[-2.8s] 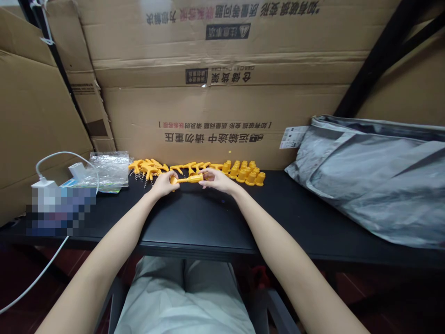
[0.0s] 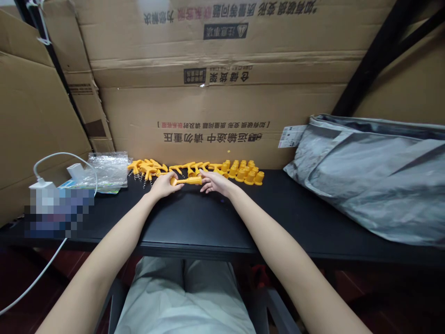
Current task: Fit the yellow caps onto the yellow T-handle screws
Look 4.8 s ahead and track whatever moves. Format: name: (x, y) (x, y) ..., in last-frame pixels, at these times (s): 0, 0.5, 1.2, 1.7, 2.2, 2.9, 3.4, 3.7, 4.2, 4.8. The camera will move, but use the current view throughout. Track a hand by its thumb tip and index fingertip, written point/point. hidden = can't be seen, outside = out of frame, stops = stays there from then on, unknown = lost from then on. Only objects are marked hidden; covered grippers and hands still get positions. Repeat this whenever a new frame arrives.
yellow T-handle screw: (179, 181) (179, 181) (191, 161) (185, 160) (186, 163) (186, 167) stops
yellow cap: (195, 181) (195, 180) (206, 165) (188, 171) (187, 173) (186, 177) stops
yellow T-handle screw: hidden hidden (174, 169) (174, 169) (174, 169) (174, 169) (176, 168) (176, 169) (173, 154) (168, 170)
yellow cap: hidden hidden (249, 179) (249, 179) (249, 179) (249, 179) (244, 176) (241, 175) (240, 178) (212, 185)
left hand: (183, 185)/(177, 181) (182, 185)/(177, 181) (181, 183)/(178, 173) (179, 184)/(179, 186) (179, 185)/(179, 187) (177, 181)/(178, 183) (176, 174)/(181, 171) (179, 173)/(182, 171) (177, 159)/(180, 158) (170, 166)/(172, 167)
right hand: (199, 170)/(197, 178) (196, 178)/(195, 180) (205, 165)/(209, 164) (190, 172)/(184, 167) (186, 175)/(181, 169) (214, 169)/(211, 162) (246, 171)/(244, 166) (241, 176)/(241, 171) (241, 175)/(240, 172) (211, 183)/(213, 181)

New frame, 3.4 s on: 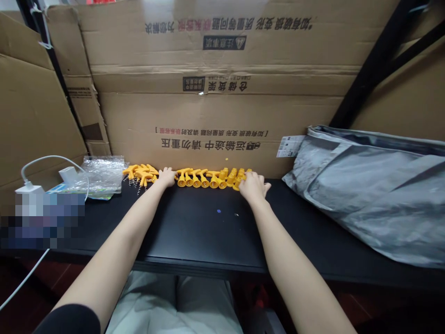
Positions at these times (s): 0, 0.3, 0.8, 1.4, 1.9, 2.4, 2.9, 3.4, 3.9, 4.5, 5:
yellow T-handle screw: (172, 174) (172, 175) (169, 159) (163, 176) (174, 188) (174, 190) (177, 190) stops
yellow cap: (241, 186) (238, 184) (236, 187) (208, 193) (203, 190) (199, 190) (196, 190) (195, 188) stops
left hand: (172, 180)/(178, 177) (175, 179)/(178, 177) (173, 165)/(176, 164) (165, 172)/(168, 173) (169, 192)/(173, 189) (167, 193)/(171, 189) (175, 193)/(177, 187) (174, 193)/(176, 187) (175, 192)/(176, 186) (174, 191)/(175, 186) (179, 193)/(175, 186)
right hand: (243, 180)/(241, 174) (238, 185)/(238, 179) (238, 184)/(237, 181) (207, 191)/(210, 189) (205, 195)/(202, 188) (200, 194)/(198, 188) (196, 194)/(191, 187) (197, 194)/(193, 182) (198, 180)/(203, 195) (195, 189)/(199, 186) (194, 190)/(196, 184)

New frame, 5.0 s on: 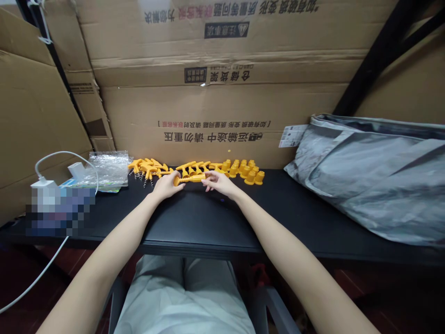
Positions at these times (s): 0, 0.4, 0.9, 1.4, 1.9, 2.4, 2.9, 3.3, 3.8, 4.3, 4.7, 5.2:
yellow T-handle screw: (183, 180) (183, 180) (184, 180) (184, 180) (185, 176) (187, 160) (178, 166) (175, 167) (173, 168) (174, 168) (179, 165) (178, 166)
yellow cap: (200, 178) (200, 178) (200, 178) (200, 179) (202, 175) (190, 168) (179, 176) stops
yellow T-handle screw: hidden hidden hidden hidden hidden hidden hidden hidden (159, 172) (163, 176) (164, 172) (167, 177)
left hand: (184, 185)/(181, 178) (185, 185)/(181, 179) (186, 185)/(181, 179) (185, 185)/(182, 179) (188, 185)/(184, 168) (173, 180)/(173, 180) (174, 181)/(175, 182) (168, 180)/(168, 173) (160, 175)/(162, 174) (162, 169)/(163, 168) (167, 171)/(168, 174) (175, 175)/(169, 174)
right hand: (199, 182)/(201, 176) (201, 182)/(203, 178) (201, 178)/(205, 181) (201, 176)/(206, 183) (203, 170)/(206, 172) (189, 172)/(186, 163) (183, 177)/(178, 172) (177, 177)/(178, 166) (176, 176)/(178, 165) (180, 174)/(177, 172) stops

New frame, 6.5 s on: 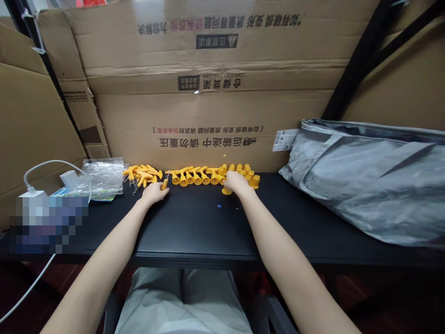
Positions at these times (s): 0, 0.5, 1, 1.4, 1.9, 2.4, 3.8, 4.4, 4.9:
yellow T-handle screw: (165, 185) (173, 191) (175, 191) (176, 187) (175, 186) (175, 185) (176, 178) (170, 166) (170, 172)
yellow cap: (227, 189) (203, 186) (199, 188) (192, 187) (192, 184) (192, 185) (192, 177) (171, 176) (168, 180)
left hand: (168, 189)/(166, 191) (171, 193)/(169, 190) (175, 193)/(173, 190) (177, 189)/(175, 184) (176, 188)/(174, 185) (174, 188)/(174, 183) (177, 185)/(172, 173) (155, 185)/(149, 177) (148, 183)/(147, 177)
right hand: (224, 181)/(224, 180) (202, 192)/(201, 185) (202, 190)/(196, 186) (193, 190)/(186, 183) (193, 189)/(188, 177) (192, 173)/(197, 190) (195, 179)/(197, 173) (175, 178)/(168, 171) (174, 184)/(168, 174)

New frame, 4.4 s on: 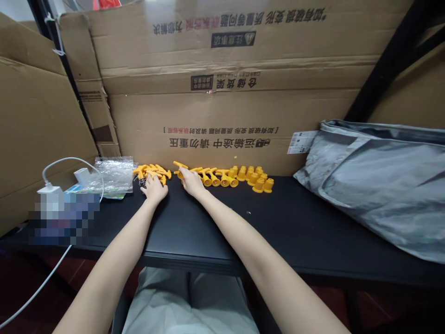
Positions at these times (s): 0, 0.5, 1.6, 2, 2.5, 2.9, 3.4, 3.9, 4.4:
yellow T-handle screw: (161, 179) (161, 179) (166, 172) (170, 173) (172, 178) (181, 184) (182, 183) (188, 186) (187, 185)
yellow cap: (258, 186) (258, 186) hidden hidden (230, 189) (225, 184) (210, 185) (205, 185) (204, 186)
left hand: (165, 186)/(159, 177) (158, 183)/(156, 177) (169, 172)/(168, 172) (173, 175)/(172, 174) (174, 182)/(176, 177) (178, 186)/(180, 181) (180, 186)/(181, 182) (186, 188)/(189, 183) (182, 188)/(184, 184)
right hand: (185, 179)/(177, 172) (184, 185)/(178, 174) (251, 183)/(249, 179) (253, 183)/(248, 179) (230, 181)/(228, 178) (223, 191)/(224, 186) (210, 190)/(206, 183) (206, 189)/(199, 181) (206, 188)/(208, 185)

